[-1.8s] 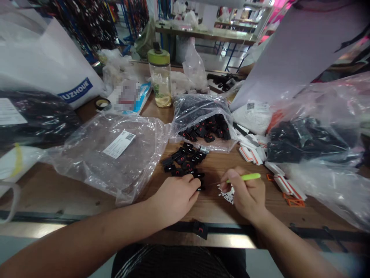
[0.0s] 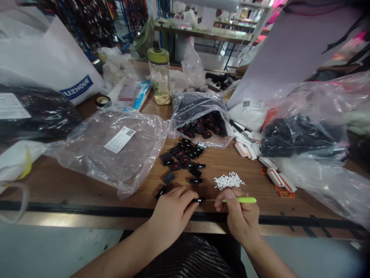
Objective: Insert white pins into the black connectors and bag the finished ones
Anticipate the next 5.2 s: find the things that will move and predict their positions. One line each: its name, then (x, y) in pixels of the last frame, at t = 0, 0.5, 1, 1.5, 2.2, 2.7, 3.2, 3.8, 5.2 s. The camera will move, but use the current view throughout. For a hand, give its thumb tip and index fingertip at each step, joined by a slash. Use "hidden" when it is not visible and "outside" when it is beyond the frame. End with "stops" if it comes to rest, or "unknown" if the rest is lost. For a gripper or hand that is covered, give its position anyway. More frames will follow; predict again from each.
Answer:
green-handled pick tool: (238, 200) (234, 200) (231, 198) (233, 199) (224, 225) (236, 199) (230, 197) (250, 168) hidden
right hand: (224, 192)/(216, 202) (221, 193)/(214, 204) (219, 191)/(213, 202) (221, 190)/(213, 202) (212, 210)/(209, 220) (223, 190)/(216, 202) (218, 190)/(212, 204) (241, 166)/(238, 162) (209, 149)/(203, 147)

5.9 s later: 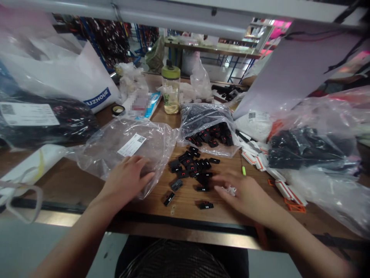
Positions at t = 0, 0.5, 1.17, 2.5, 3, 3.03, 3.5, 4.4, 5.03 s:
clear plastic bag with white label: (127, 155) (127, 155) (126, 156) (127, 165) (120, 167) (121, 166) (118, 166) (120, 168) (126, 165)
black connector: (169, 198) (169, 198) (140, 174) hidden hidden hidden hidden (134, 170) (134, 170)
black connector: (176, 185) (176, 185) (134, 176) hidden hidden hidden hidden hidden (131, 167)
left hand: (152, 172)/(151, 164) (174, 191)/(173, 176) (147, 178)/(152, 172) (154, 187)/(161, 184) (159, 181)/(161, 186) (160, 182)/(160, 188) unknown
right hand: (217, 188)/(212, 181) (213, 213)/(209, 200) (157, 218)/(151, 192) (141, 207)/(141, 207) (143, 204)/(142, 200) (142, 203)/(142, 201) (145, 203)/(142, 203) (153, 199)/(151, 205) (193, 196)/(199, 188)

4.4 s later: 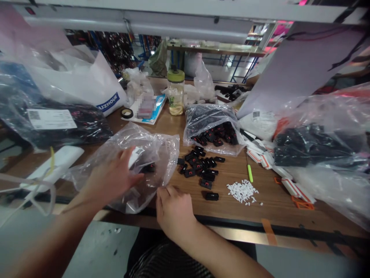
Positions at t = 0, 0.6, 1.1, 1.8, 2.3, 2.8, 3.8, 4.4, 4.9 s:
clear plastic bag with white label: (132, 167) (136, 164) (138, 165) (140, 164) (139, 164) (141, 163) (137, 163) (136, 163) (135, 165)
bunch of black connectors: (200, 164) (200, 164) (198, 161) (199, 162) (185, 163) (194, 164) (188, 161) (157, 165) (148, 164)
left hand: (142, 171)/(137, 154) (140, 160)/(139, 159) (142, 160)/(143, 160) (143, 160)/(144, 163) (143, 159)/(144, 163) (143, 160)/(144, 162) (136, 155)/(138, 160) (135, 156)/(138, 158) (129, 154)/(131, 159)
right hand: (162, 196)/(160, 201) (200, 193)/(206, 186) (188, 178)/(190, 180) (218, 164)/(211, 160) (180, 165)/(173, 158) (203, 172)/(202, 163) (177, 182)/(184, 175) (152, 169)/(157, 160) (171, 174)/(171, 163)

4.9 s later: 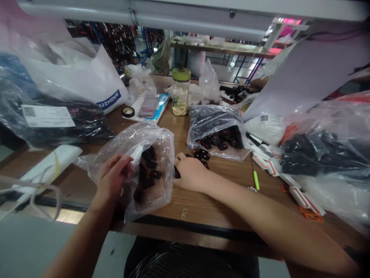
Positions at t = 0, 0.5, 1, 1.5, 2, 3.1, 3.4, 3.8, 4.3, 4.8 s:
clear plastic bag with white label: (135, 168) (139, 168) (141, 170) (142, 170) (140, 172) (143, 172) stops
left hand: (130, 157)/(132, 162) (139, 160)/(140, 166) stops
right hand: (174, 178)/(173, 167) (163, 173)/(159, 158) (184, 152)/(187, 147) (191, 157)/(188, 157) (157, 155)/(150, 151) (201, 168)/(196, 160) (196, 175)/(196, 166) (192, 175)/(184, 172) (211, 162)/(207, 160) (224, 193)/(218, 189)

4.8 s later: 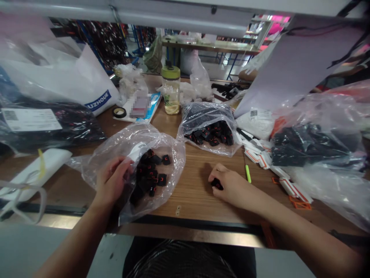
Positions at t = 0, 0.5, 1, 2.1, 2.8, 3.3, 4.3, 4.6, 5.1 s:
clear plastic bag with white label: (136, 170) (134, 171) (129, 157) (117, 150) (123, 159) stops
bunch of black connectors: (148, 174) (148, 174) (139, 163) (133, 162) stops
black connector: hidden hidden hidden hidden hidden (214, 157) (215, 185) stops
left hand: (130, 160)/(132, 165) (128, 157)/(130, 164) (108, 131)/(110, 133) (144, 141)/(140, 138) (198, 141)/(201, 142) (213, 161)/(212, 157) (212, 189)/(215, 185) stops
right hand: (217, 188)/(211, 185) (174, 161)/(184, 164) (160, 192)/(162, 200) (259, 171)/(247, 164) (250, 170)/(243, 166) (251, 168)/(246, 165) (221, 185)/(217, 184) (259, 192)/(257, 199) (262, 195)/(257, 196)

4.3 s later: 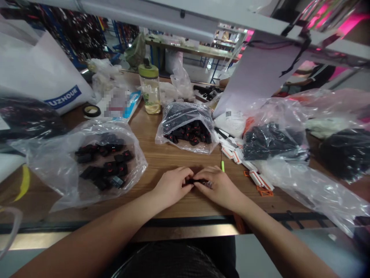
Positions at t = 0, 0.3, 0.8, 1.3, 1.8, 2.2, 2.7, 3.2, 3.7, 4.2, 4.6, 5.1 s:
right hand: (198, 180)/(194, 181) (231, 184)/(230, 191) (235, 187)/(230, 188) (235, 184)/(238, 191) (240, 185)/(237, 186) (240, 187)/(241, 193) (205, 184)/(204, 187) (199, 184)/(197, 186) (200, 188)/(194, 187) (234, 185)/(232, 187) (234, 186)/(237, 195) (233, 189)/(233, 193)

